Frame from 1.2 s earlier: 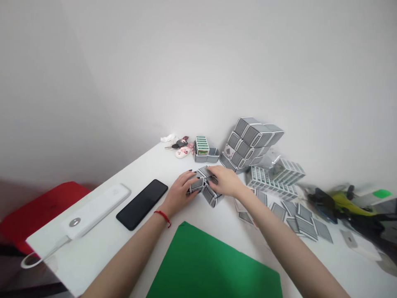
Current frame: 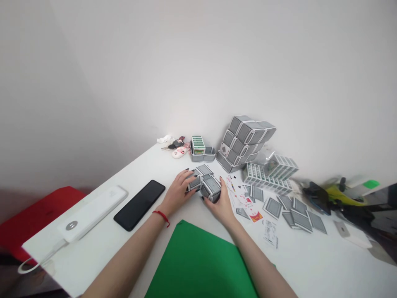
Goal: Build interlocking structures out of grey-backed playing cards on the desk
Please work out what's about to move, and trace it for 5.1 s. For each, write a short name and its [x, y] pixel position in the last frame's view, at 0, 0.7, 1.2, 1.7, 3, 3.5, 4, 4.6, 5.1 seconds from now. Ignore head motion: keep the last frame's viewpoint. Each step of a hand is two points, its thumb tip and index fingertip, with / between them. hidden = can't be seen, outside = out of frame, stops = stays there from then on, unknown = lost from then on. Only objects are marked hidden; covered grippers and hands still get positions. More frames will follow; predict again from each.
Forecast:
left hand: [194, 189]/[197, 179] [189, 187]/[196, 180] [196, 188]/[203, 183] [197, 186]/[203, 183] [187, 185]/[201, 184] [190, 185]/[202, 182] [191, 190]/[202, 177] [194, 188]/[202, 180] [200, 176]/[203, 171]

